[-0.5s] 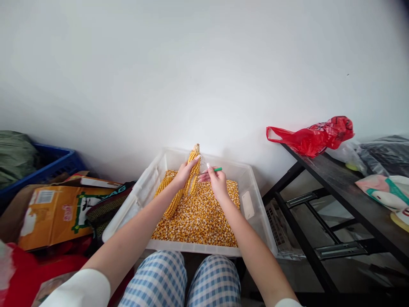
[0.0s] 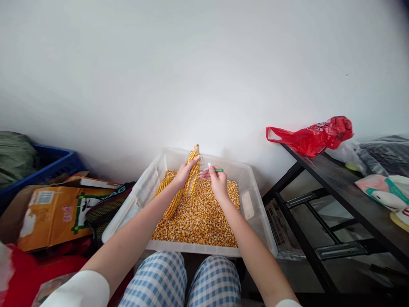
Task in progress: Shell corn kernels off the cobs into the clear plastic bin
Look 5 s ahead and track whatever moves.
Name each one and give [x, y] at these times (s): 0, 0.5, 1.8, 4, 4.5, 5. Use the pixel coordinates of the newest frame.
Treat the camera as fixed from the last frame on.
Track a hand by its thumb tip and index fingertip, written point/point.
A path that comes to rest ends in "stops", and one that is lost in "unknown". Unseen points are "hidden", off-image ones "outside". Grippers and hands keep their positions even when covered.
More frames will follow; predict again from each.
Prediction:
green-handled screwdriver: [213, 171] [213, 170] [212, 172] [205, 175] [207, 174] [212, 170]
right hand: [213, 167]/[207, 170] [211, 167]/[206, 171] [210, 167]/[206, 175] [201, 173]/[197, 177] [207, 169]/[201, 174] [213, 166]/[206, 170]

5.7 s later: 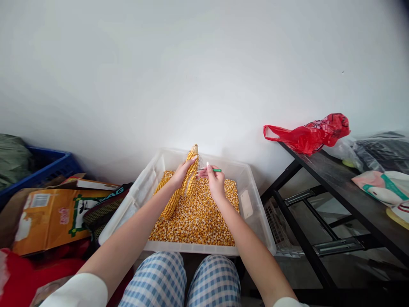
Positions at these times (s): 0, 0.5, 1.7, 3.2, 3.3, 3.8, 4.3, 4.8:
left hand: [194, 159]/[199, 166] [196, 162]/[198, 169] [197, 163]/[201, 169] [195, 161]/[200, 171] [195, 162]/[200, 172] [197, 164]/[200, 174] stops

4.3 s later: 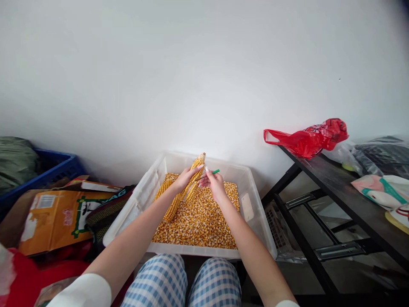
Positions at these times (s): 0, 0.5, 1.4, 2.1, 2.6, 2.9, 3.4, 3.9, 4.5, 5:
green-handled screwdriver: [210, 174] [217, 171] [216, 171] [219, 170] [215, 173] [214, 173] [214, 173] [214, 173] [216, 174] [219, 169]
left hand: [200, 168]/[202, 176] [198, 166]/[203, 179] [201, 170]/[202, 184] [199, 169]/[202, 184] [203, 173]/[205, 183] [203, 174]/[205, 181] [201, 172]/[203, 184] [202, 173]/[203, 184] [204, 175]/[204, 186] [199, 169]/[202, 183]
right hand: [211, 169]/[205, 175] [218, 166]/[211, 171] [216, 167]/[210, 173] [218, 166]/[212, 172] [214, 168]/[209, 175] [213, 168]/[209, 175] [214, 167]/[209, 174] [213, 168]/[208, 175] [214, 168]/[211, 175] [221, 165]/[214, 170]

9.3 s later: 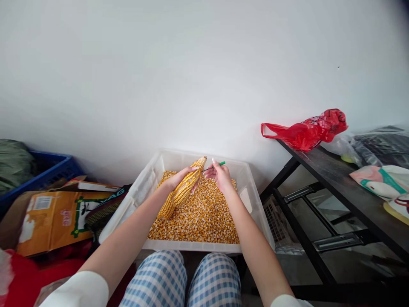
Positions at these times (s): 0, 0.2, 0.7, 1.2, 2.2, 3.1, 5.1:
right hand: [215, 161]/[210, 168] [216, 161]/[210, 167] [213, 162]/[208, 169] [219, 160]/[213, 167] [218, 161]/[212, 166] [218, 160]/[214, 167] [210, 168]/[208, 173]

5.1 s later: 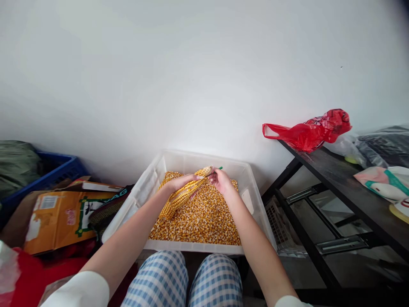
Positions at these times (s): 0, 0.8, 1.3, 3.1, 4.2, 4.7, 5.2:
dried yellow corn cob: hidden [195, 177] [196, 176] [183, 173] [184, 174] [181, 173] [180, 172]
green-handled screwdriver: [214, 171] [208, 173] [208, 172] [198, 179] stops
right hand: [211, 169]/[209, 174] [201, 170]/[204, 174] [203, 174]/[204, 173] [186, 185]/[192, 177] [187, 189]/[189, 176] [184, 186]/[187, 177] [186, 185]/[189, 175]

